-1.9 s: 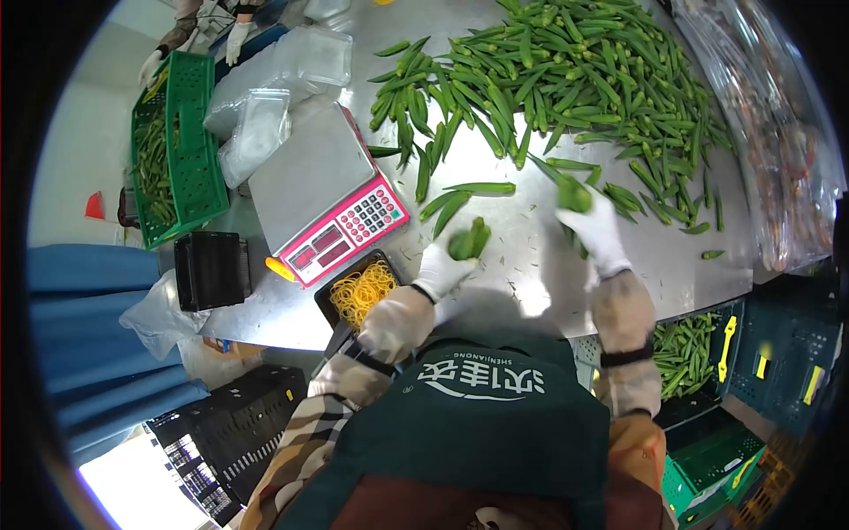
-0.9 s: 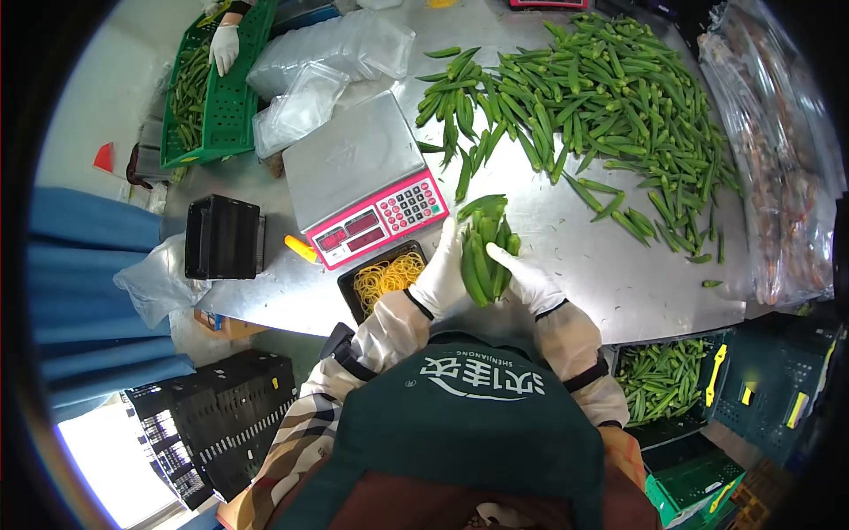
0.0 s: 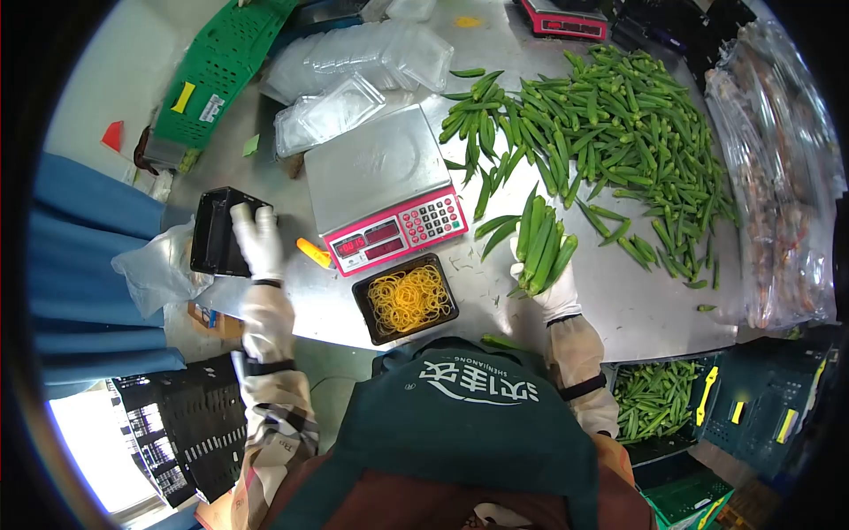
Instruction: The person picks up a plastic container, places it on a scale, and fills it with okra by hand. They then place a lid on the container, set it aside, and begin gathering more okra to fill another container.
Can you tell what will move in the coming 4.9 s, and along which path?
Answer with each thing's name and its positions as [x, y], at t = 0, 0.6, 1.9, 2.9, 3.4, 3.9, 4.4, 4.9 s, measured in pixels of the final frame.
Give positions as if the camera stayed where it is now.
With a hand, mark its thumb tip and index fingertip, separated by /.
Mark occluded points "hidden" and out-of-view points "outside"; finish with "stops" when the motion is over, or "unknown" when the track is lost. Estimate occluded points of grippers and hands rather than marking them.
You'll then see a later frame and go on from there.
large bunch of okra: [541, 246] [544, 237] [523, 247] [388, 171] stops
black plastic tray: [231, 233] [233, 231] [377, 174] stops
okra pod: hidden hidden hidden [275, 203] [265, 241] [284, 244] [294, 234] [272, 264]
okra pod: [501, 342] [501, 342] [501, 342] [501, 342] [501, 342] [501, 342] [504, 325] [485, 237]
left hand: [266, 212]/[245, 206] [208, 228]/[212, 231] [399, 212]/[397, 191] [270, 202]/[266, 196] [255, 241]/[256, 234] [271, 239]/[275, 230] [282, 228]/[286, 218] [261, 258]/[262, 250]
right hand: [563, 236]/[534, 223] [568, 224]/[528, 207] [543, 226]/[500, 217] [415, 144]/[394, 161] [495, 184]/[482, 174] [539, 374]/[544, 369] [507, 338]/[508, 318] [503, 242]/[505, 226]

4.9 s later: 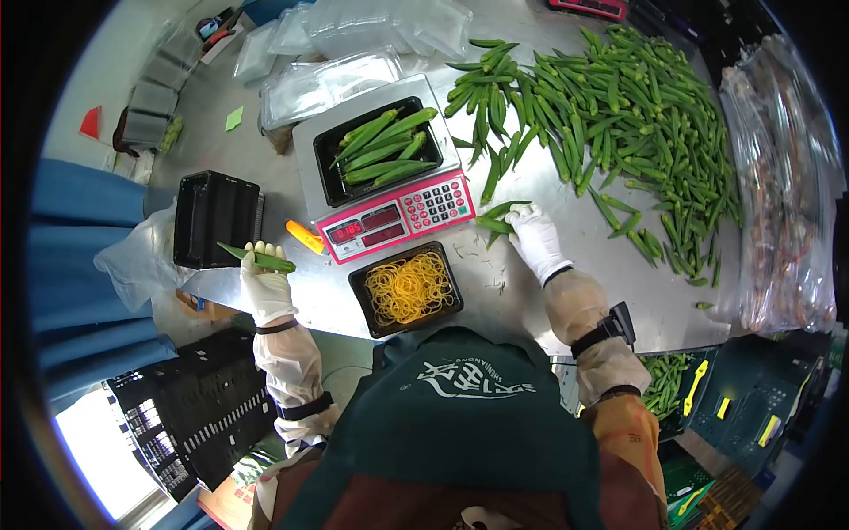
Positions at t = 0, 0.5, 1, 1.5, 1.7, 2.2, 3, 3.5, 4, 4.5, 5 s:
large bunch of okra: [382, 147] [382, 147] [382, 147] [382, 147] [382, 147] [382, 147] [382, 147] [393, 156] stops
black plastic tray: [378, 150] [378, 150] [378, 150] [378, 150] [378, 150] [378, 150] [378, 152] [388, 163] stops
okra pod: [260, 258] [282, 242] [250, 270] [272, 250] [292, 247] hidden hidden hidden hidden hidden hidden
okra pod: [494, 225] [634, 328] hidden hidden hidden hidden hidden hidden hidden hidden hidden
okra pod: [503, 209] [503, 209] [494, 211] [377, 144] [335, 156] hidden hidden hidden hidden hidden hidden
okra pod: [496, 233] [623, 331] hidden hidden hidden hidden hidden hidden hidden hidden hidden
left hand: [247, 253]/[249, 243] [272, 237]/[273, 228] [240, 265]/[241, 256] [262, 247]/[264, 238] [299, 240]/[296, 228] [476, 283]/[485, 262] [315, 133]/[303, 112] [374, 169]/[376, 126] [374, 168]/[377, 121] stops
right hand: [512, 231]/[515, 214] [620, 334]/[634, 314] [508, 226]/[508, 207] [395, 160]/[392, 129] [387, 205]/[376, 172] [621, 363]/[633, 352] [443, 125]/[437, 100] [460, 133]/[455, 122] [504, 167]/[511, 157] [547, 192]/[552, 191] [656, 276]/[657, 274]

